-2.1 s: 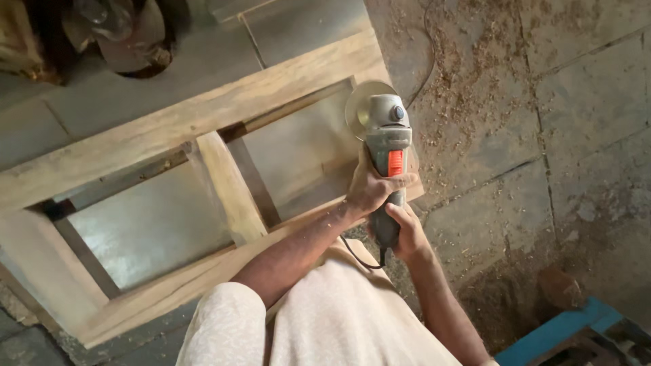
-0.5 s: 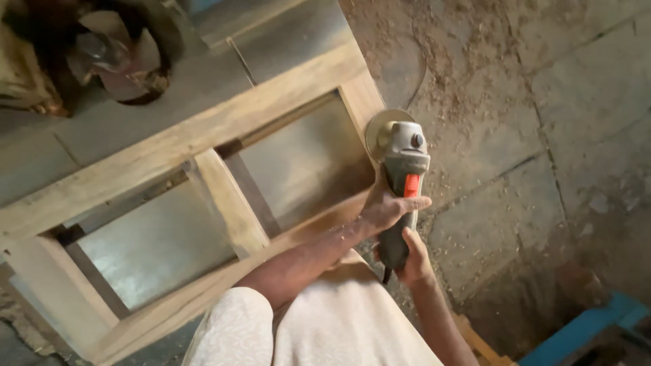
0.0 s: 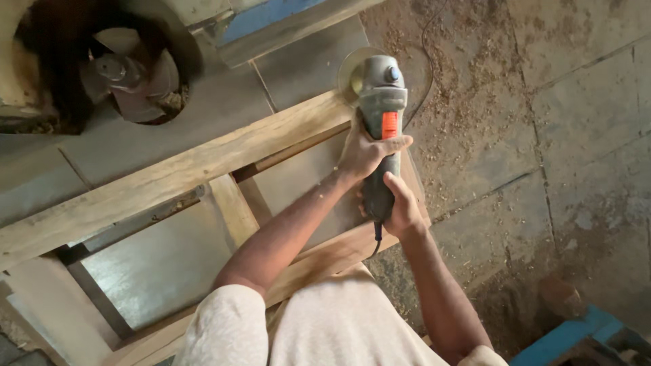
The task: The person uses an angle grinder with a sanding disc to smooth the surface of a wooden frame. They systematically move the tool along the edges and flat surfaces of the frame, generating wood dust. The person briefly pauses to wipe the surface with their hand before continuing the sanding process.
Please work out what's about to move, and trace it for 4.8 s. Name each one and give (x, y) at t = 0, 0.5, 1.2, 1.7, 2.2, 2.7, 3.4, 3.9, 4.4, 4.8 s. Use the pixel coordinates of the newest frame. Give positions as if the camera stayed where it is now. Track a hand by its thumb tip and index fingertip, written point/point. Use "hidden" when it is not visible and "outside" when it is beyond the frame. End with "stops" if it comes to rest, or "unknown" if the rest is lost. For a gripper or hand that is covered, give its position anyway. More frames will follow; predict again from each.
grey angle grinder with orange switch: (382, 120) (383, 168) (393, 223) (409, 266) (414, 245) (391, 154) (401, 205) (406, 272) (352, 293) (259, 322)
left hand: (407, 139)/(380, 108) (408, 189)/(379, 152) (421, 250)/(390, 207) (433, 296)/(409, 256) (439, 275)/(419, 240) (419, 175)/(391, 140) (432, 229)/(396, 184) (432, 303)/(406, 254) (375, 330)/(351, 279) (285, 336)/(265, 315)
right hand: (390, 174)/(370, 173) (393, 220)/(377, 215) (405, 271)/(389, 259) (415, 316)/(397, 301) (410, 296)/(397, 274) (398, 205)/(385, 195) (411, 255)/(399, 241) (408, 323)/(396, 297) (362, 339)/(351, 320) (293, 365)/(289, 332)

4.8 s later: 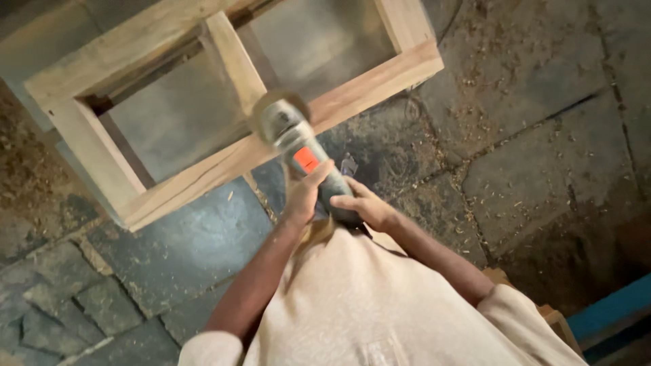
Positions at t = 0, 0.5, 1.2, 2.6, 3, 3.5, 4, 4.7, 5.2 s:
grey angle grinder with orange switch: (303, 155) (385, 135) (471, 81) (324, 109) (332, 123) (419, 95) (459, 80) (471, 92) (481, 93)
left hand: (328, 163)/(309, 147) (409, 152)/(390, 128) (496, 96)/(478, 78) (349, 113)/(332, 101) (355, 129)/(333, 115) (449, 102)/(416, 83) (494, 91)/(456, 69) (495, 109)/(474, 87) (506, 112)/(496, 95)
right hand: (335, 197)/(331, 181) (400, 186)/(389, 173) (472, 132)/(458, 122) (354, 154)/(345, 146) (365, 165)/(358, 153) (442, 143)/(428, 136) (480, 131)/(457, 132) (468, 144)/(450, 135) (459, 147)/(447, 131)

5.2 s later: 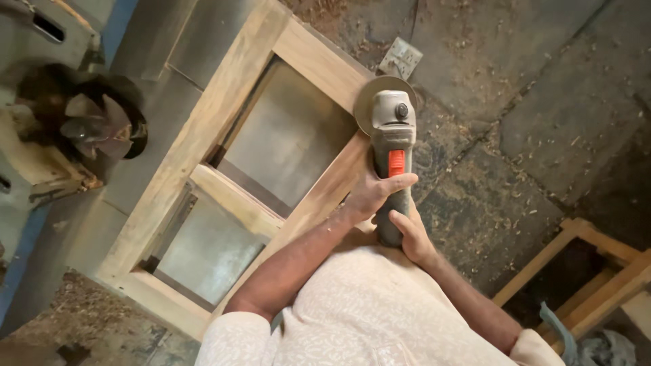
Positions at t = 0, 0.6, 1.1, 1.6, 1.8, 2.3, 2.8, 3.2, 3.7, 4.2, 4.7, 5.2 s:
grey angle grinder with orange switch: (392, 155) (286, 138) (401, 189) (394, 171) (386, 150) (366, 95) (333, 63) (282, 61) (284, 63) (311, 61) (352, 83) (416, 120)
left hand: (413, 177)/(405, 152) (304, 155)/(301, 141) (414, 215)/(404, 186) (411, 197)/(400, 170) (406, 171)/(392, 139) (386, 114)/(371, 86) (353, 74)/(336, 51) (301, 69)/(288, 52) (304, 72)/(291, 55) (331, 68)/(310, 45) (374, 98)/(350, 71) (435, 141)/(418, 105)
right hand: (394, 214)/(387, 189) (303, 197)/(305, 179) (394, 246)/(385, 226) (390, 230)/(382, 210) (384, 205)/(378, 187) (374, 157)/(366, 142) (350, 124)/(346, 113) (311, 119)/(311, 113) (312, 121)/(311, 114) (339, 117)/(330, 114) (376, 142)/(365, 141) (422, 179)/(408, 173)

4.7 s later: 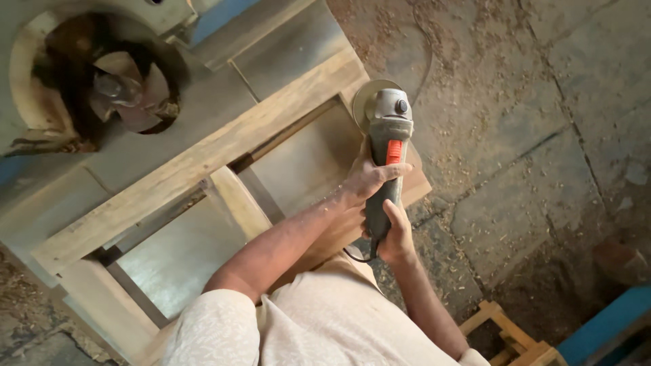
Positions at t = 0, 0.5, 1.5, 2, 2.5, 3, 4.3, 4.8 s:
grey angle grinder with orange switch: (388, 148) (426, 196) (375, 136) (372, 147) (436, 198) (408, 92) (300, 121) (266, 155)
left hand: (407, 168)/(389, 139) (443, 220)/(431, 185) (390, 154)/(370, 122) (388, 169)/(373, 134) (449, 223)/(433, 185) (429, 105)/(409, 80) (317, 132)/(298, 110) (281, 166)/(264, 147)
right hand: (389, 202)/(377, 197) (414, 247)/(401, 237) (371, 191)/(364, 182) (367, 207)/(367, 189) (419, 248)/(404, 236) (410, 142)/(398, 135) (327, 166)/(319, 167) (300, 194)/(294, 197)

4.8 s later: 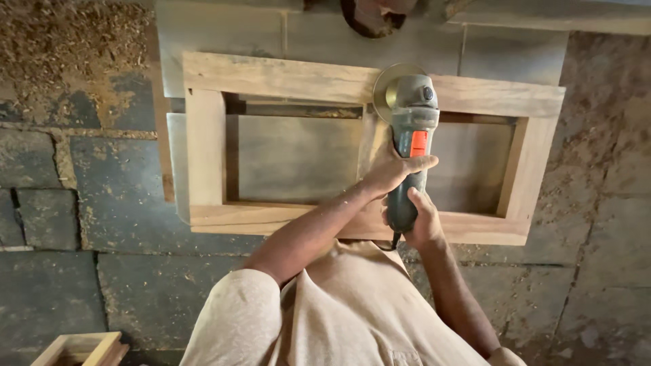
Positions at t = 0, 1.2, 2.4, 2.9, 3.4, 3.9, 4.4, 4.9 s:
grey angle grinder with orange switch: (412, 138) (174, 120) (177, 198) (217, 274) (186, 230) (182, 147) (234, 141) (322, 141)
left hand: (434, 159)/(414, 130) (177, 128)/(172, 108) (181, 205)/(172, 188) (233, 272)/(207, 259) (189, 232)/(177, 221) (179, 157)/(167, 139) (238, 154)/(215, 134) (332, 162)/(303, 125)
right hand: (414, 189)/(395, 186) (209, 158)/(210, 166) (214, 229)/(218, 223) (257, 296)/(246, 264) (234, 246)/(235, 231) (232, 178)/(239, 183) (277, 178)/(279, 180) (354, 184)/(346, 186)

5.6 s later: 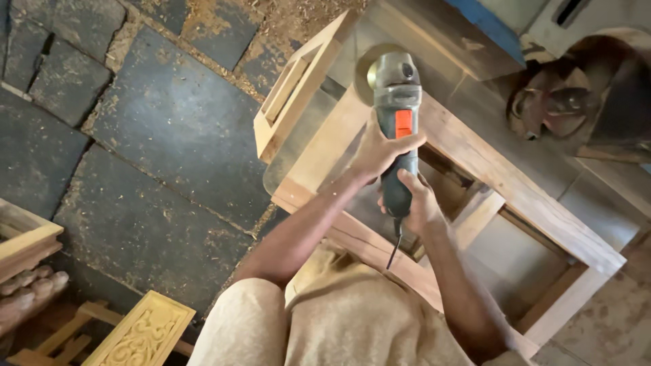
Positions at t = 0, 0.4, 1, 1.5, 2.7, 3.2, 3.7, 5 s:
grey angle grinder with orange switch: (398, 120) (373, 135) (338, 180) (412, 151) (346, 277) (360, 206) (409, 131) (553, 267)
left hand: (421, 136)/(395, 110) (398, 147)/(388, 127) (361, 191)/(349, 170) (436, 169)/(399, 133) (371, 291)/(337, 258) (387, 216)/(360, 191) (436, 147)/(404, 110) (577, 299)/(561, 259)
right hand: (404, 172)/(390, 174) (384, 186)/(378, 171) (362, 228)/(355, 197) (423, 203)/(407, 201) (372, 326)/(361, 287) (387, 252)/(378, 233) (419, 187)/(407, 184) (536, 313)/(517, 297)

